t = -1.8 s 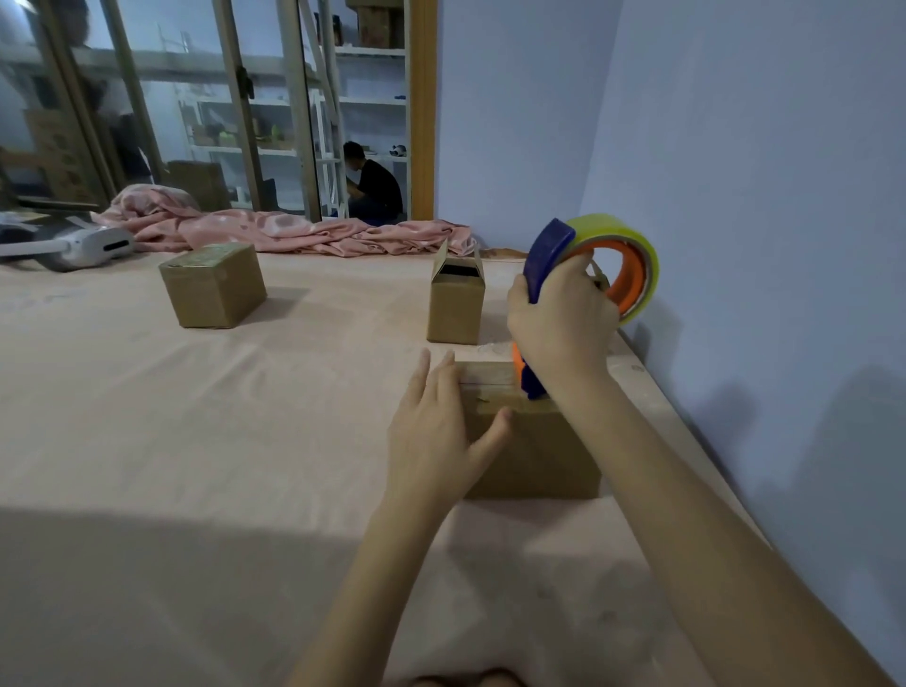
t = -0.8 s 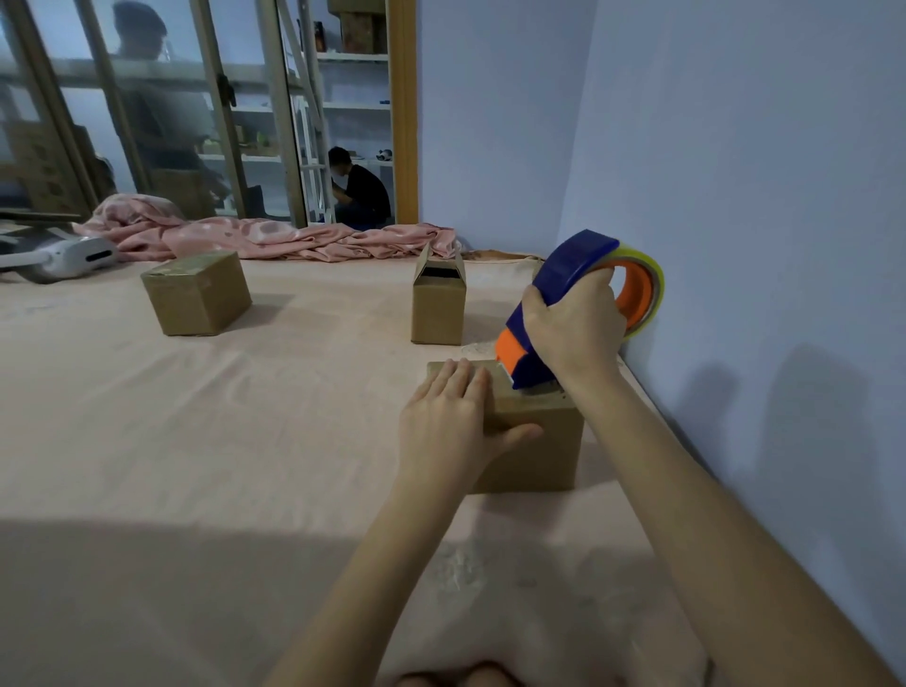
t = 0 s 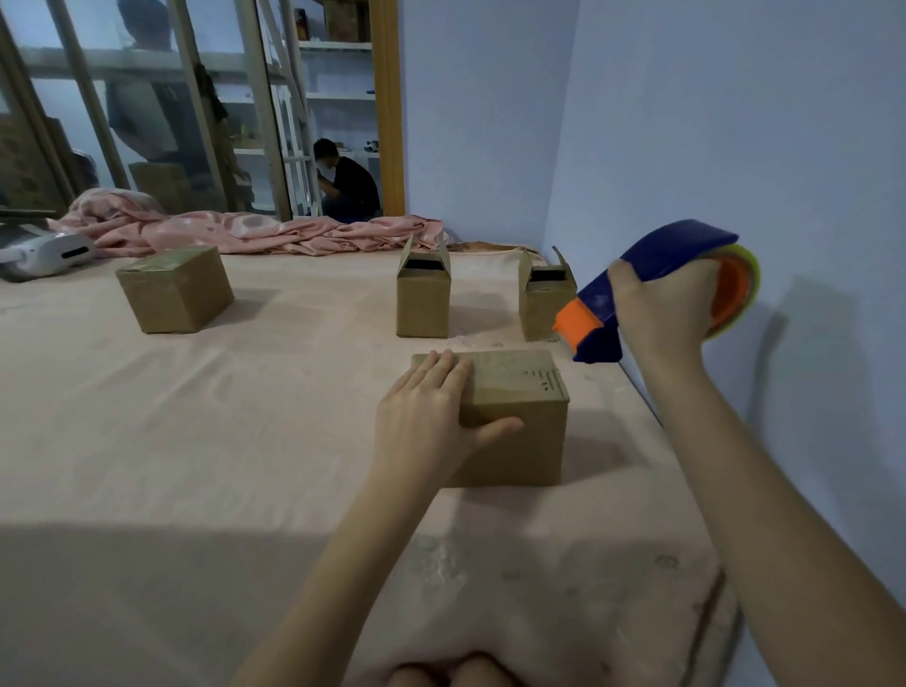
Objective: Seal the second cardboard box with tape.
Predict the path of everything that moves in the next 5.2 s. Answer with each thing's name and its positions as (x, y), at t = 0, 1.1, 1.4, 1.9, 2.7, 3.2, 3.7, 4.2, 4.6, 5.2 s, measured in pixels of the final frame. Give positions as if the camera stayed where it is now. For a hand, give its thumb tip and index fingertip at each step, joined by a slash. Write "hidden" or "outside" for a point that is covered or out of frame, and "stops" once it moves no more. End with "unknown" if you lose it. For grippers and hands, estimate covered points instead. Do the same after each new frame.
small taped cardboard box: (490, 416) (432, 420) (431, 421) (431, 421) (432, 419) (431, 419) (431, 418) (432, 419) (434, 421) (441, 423)
blue and orange tape dispenser with yellow roll: (665, 283) (600, 319) (605, 320) (605, 314) (603, 335) (587, 319) (614, 337) (587, 324) (576, 387) (581, 421)
left hand: (520, 422)/(464, 359) (533, 407)/(497, 342) (530, 401)/(495, 334) (530, 402)/(495, 334) (530, 404)/(501, 333) (529, 404)/(500, 339) (531, 404)/(509, 328) (521, 405)/(508, 372) (521, 400)/(504, 391) (391, 320)/(409, 300)
right hand: (618, 265)/(652, 261) (560, 298)/(601, 292) (579, 293)/(599, 294) (579, 287)/(596, 284) (570, 315)/(605, 309) (536, 318)/(577, 295) (564, 321)/(598, 309) (546, 356)/(569, 342) (573, 431)/(571, 385) (619, 358)/(620, 316)

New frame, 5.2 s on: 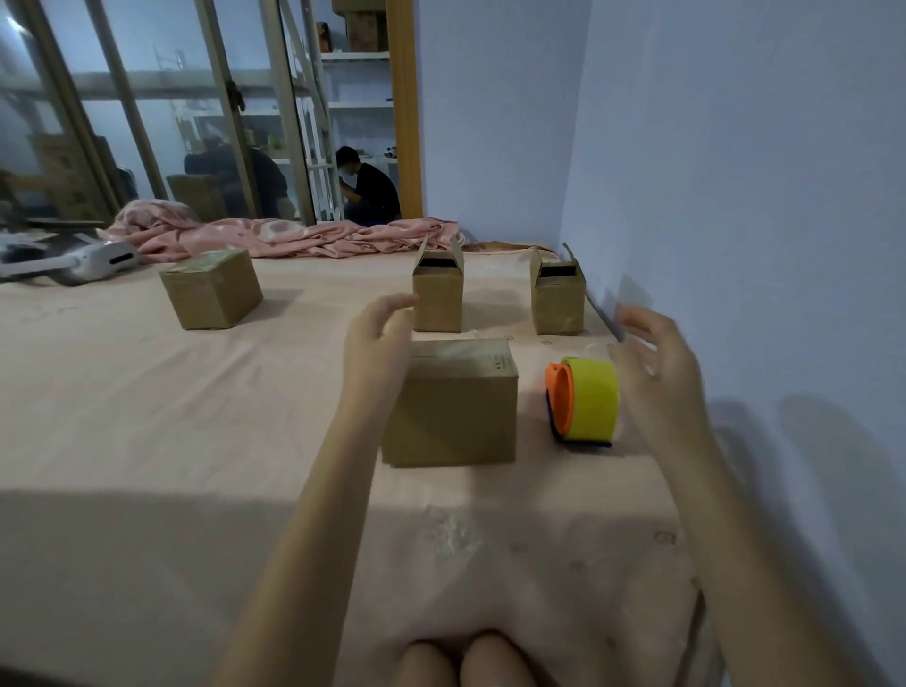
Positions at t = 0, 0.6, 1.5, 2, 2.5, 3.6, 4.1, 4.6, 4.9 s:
small taped cardboard box: (450, 402) (448, 404) (468, 396) (492, 389) stops
blue and orange tape dispenser with yellow roll: (582, 401) (582, 401) (582, 401) (582, 402) (622, 365) (624, 348) (610, 363) (583, 358) (566, 323)
left hand: (404, 308)/(420, 290) (384, 359)/(378, 344) (456, 404)/(423, 366) (500, 399)/(453, 366) (545, 436)/(464, 339) (504, 344)/(513, 339) (505, 355)/(529, 374) (473, 353)/(478, 377) (451, 341)/(460, 364)
right hand: (612, 340)/(616, 302) (496, 356)/(512, 331) (480, 403)/(505, 360) (565, 457)/(591, 415) (597, 387)/(621, 360) (625, 330)/(642, 309) (632, 349)/(638, 341) (587, 322)/(631, 333) (554, 285)/(611, 300)

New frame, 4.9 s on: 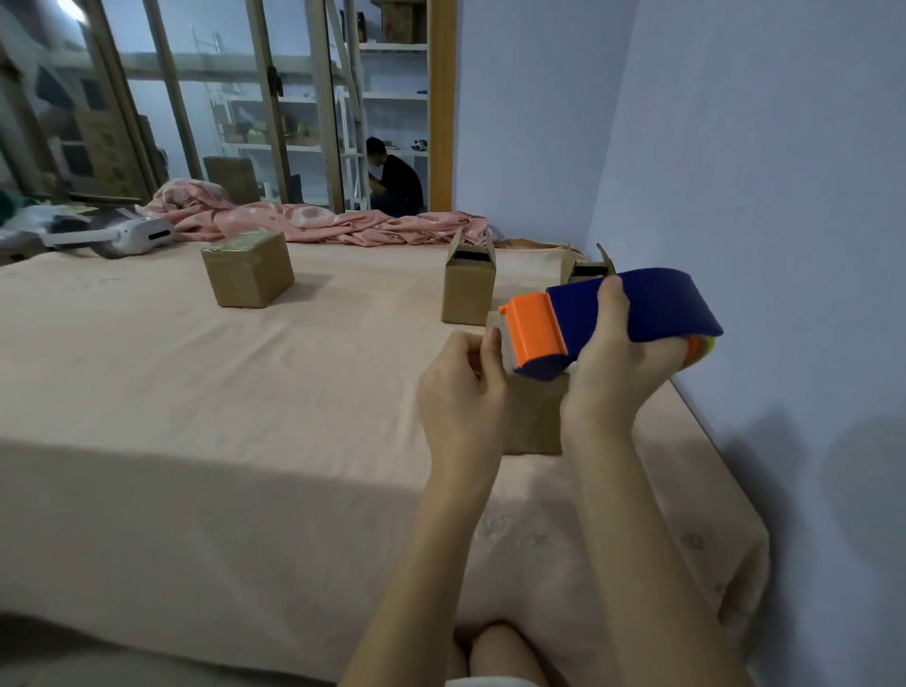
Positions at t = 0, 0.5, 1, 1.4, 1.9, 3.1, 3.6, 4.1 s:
blue and orange tape dispenser with yellow roll: (612, 320) (666, 286) (681, 282) (670, 297) (660, 294) (682, 315) (698, 320) (706, 287)
left hand: (496, 330)/(503, 353) (425, 328)/(432, 352) (451, 339)/(459, 363) (463, 362)/(471, 387) (472, 365)/(468, 377) (554, 404)/(551, 370) (563, 403)/(562, 375) (554, 403)/(554, 372)
right hand: (603, 280)/(659, 299) (606, 260)/(681, 244) (606, 267)/(685, 237) (600, 288)/(664, 260) (589, 291)/(642, 261) (637, 285)/(681, 277) (670, 285)/(687, 285) (660, 256)/(710, 248)

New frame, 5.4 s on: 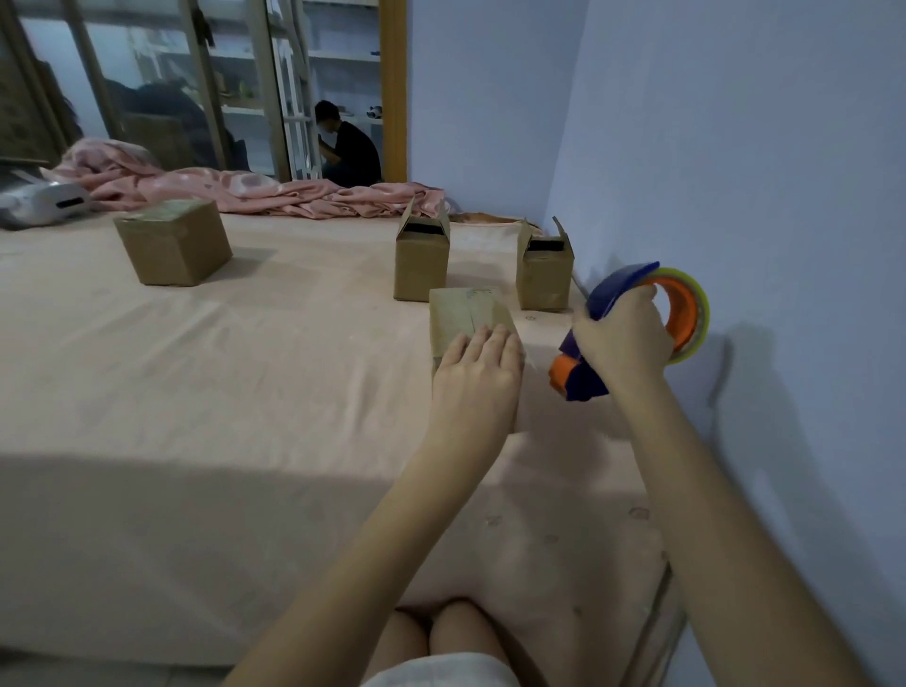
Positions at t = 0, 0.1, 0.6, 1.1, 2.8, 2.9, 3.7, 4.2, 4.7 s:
blue and orange tape dispenser with yellow roll: (634, 323) (646, 307) (606, 314) (591, 396) stops
left hand: (506, 384)/(504, 351) (507, 376)/(505, 343) (511, 369)/(511, 348) (518, 362)/(501, 346) unknown
right hand: (588, 304)/(626, 297) (603, 275)/(630, 282) (559, 347)/(581, 320) (598, 439)/(594, 391) unknown

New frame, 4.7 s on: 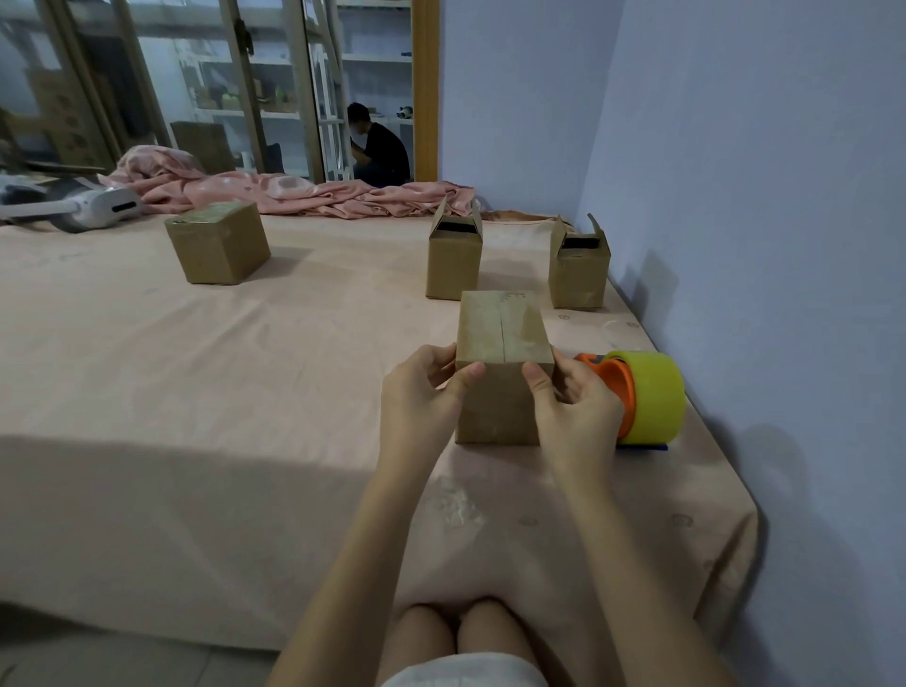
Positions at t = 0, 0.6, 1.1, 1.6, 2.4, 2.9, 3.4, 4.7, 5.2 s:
small taped cardboard box: (503, 367) (502, 368) (486, 371) (477, 356) (518, 368) (510, 373) (530, 369) stops
blue and orange tape dispenser with yellow roll: (636, 399) (636, 399) (636, 399) (636, 399) (636, 399) (636, 399) (627, 396) (689, 408) (645, 409)
left hand: (476, 362)/(461, 348) (468, 383)/(454, 354) (436, 384)/(397, 350) (484, 396)/(456, 357) (488, 296)/(495, 308) (494, 366)/(481, 306) (531, 385)/(514, 324) (548, 386)/(583, 416) (538, 392)/(553, 416)
right hand: (528, 362)/(547, 341) (550, 372)/(551, 349) (545, 377)/(540, 345) (550, 286)/(540, 294) (475, 494)/(475, 420) (629, 450)/(697, 407) (606, 442)/(620, 425) (705, 389)/(719, 367) (669, 385)/(677, 362)

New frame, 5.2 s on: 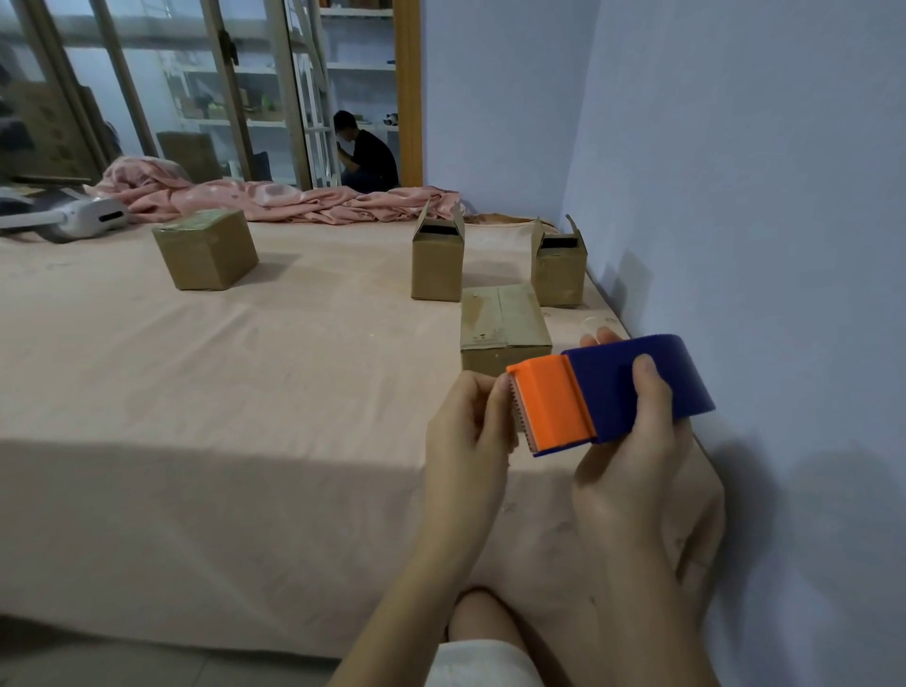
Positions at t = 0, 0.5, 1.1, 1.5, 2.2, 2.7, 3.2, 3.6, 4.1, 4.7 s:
blue and orange tape dispenser with yellow roll: (609, 392) (609, 376) (656, 298) (645, 261) (628, 259) (617, 261) stops
left hand: (508, 378)/(522, 400) (498, 365)/(506, 394) (428, 309)/(432, 340) (443, 321)/(442, 346) (448, 322)/(448, 350) (452, 333)/(456, 357) (451, 338)/(458, 381) (446, 352)/(462, 377) (433, 362)/(429, 345) (518, 386)/(501, 338)
right hand: (630, 368)/(638, 348) (625, 329)/(638, 330) (641, 269)/(682, 253) (597, 241)/(653, 212) (570, 247)/(613, 228) (552, 253)/(592, 226) (552, 252)/(596, 221) (561, 254)/(605, 222) stops

